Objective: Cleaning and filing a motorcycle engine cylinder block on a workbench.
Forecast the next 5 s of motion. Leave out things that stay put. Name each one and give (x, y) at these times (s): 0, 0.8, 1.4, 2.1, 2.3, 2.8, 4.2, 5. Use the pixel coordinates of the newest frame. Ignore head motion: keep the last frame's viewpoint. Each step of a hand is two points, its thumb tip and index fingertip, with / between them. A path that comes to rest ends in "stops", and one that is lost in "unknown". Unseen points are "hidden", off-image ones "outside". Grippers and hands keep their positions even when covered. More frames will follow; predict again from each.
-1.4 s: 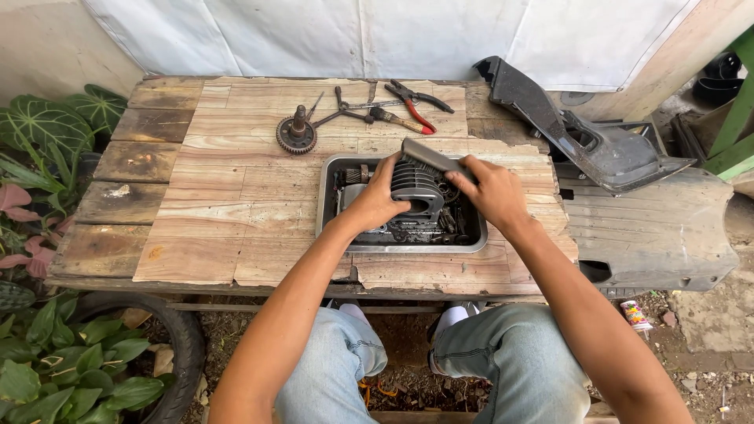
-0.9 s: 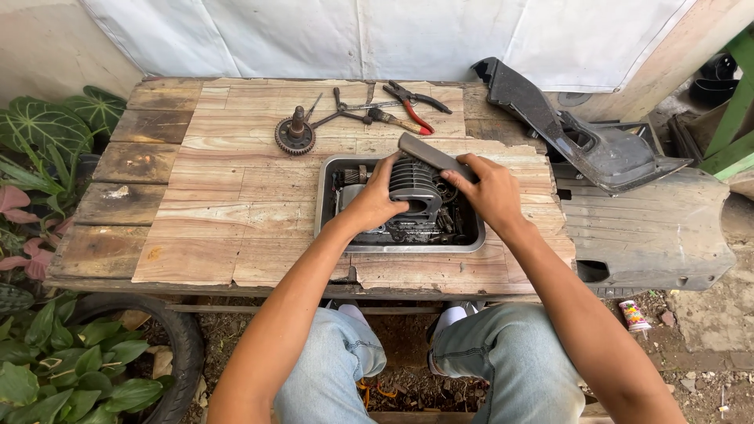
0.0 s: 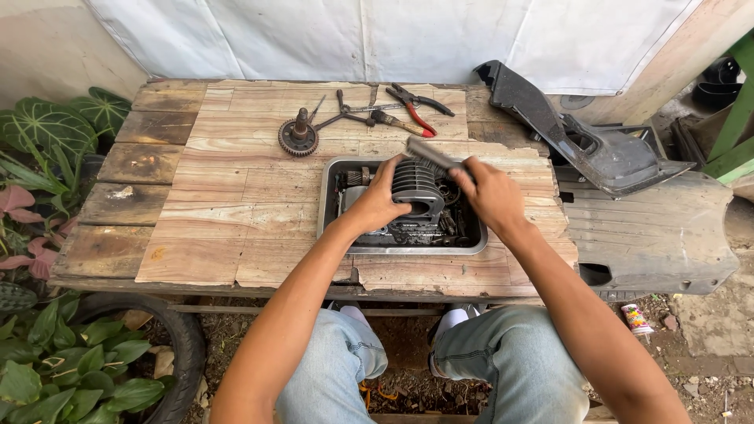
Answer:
grey scrub brush: (437, 157) (428, 175) (428, 178) (434, 176) (444, 158) (425, 183) (420, 189) (438, 156)
right hand: (453, 173)/(463, 172) (442, 181)/(452, 177) (443, 184)/(456, 182) (452, 186)/(464, 179) (458, 176)/(470, 173) (441, 188)/(453, 183) (438, 198)/(448, 184) (454, 175)/(467, 176)

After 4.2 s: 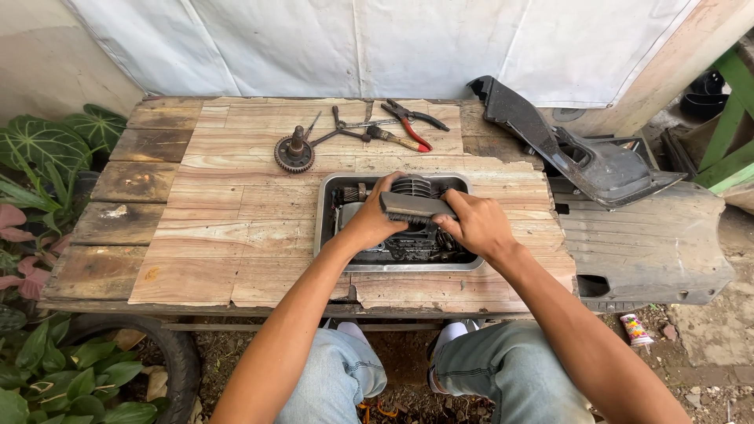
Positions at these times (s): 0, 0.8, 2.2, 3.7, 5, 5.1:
grey scrub brush: (417, 207) (435, 174) (432, 189) (421, 187) (435, 182) (441, 176)
right hand: (435, 217)/(446, 202) (451, 192)/(464, 193) (449, 202)/(455, 197) (444, 185)/(441, 201) (453, 195)/(464, 192) (456, 191)/(470, 194)

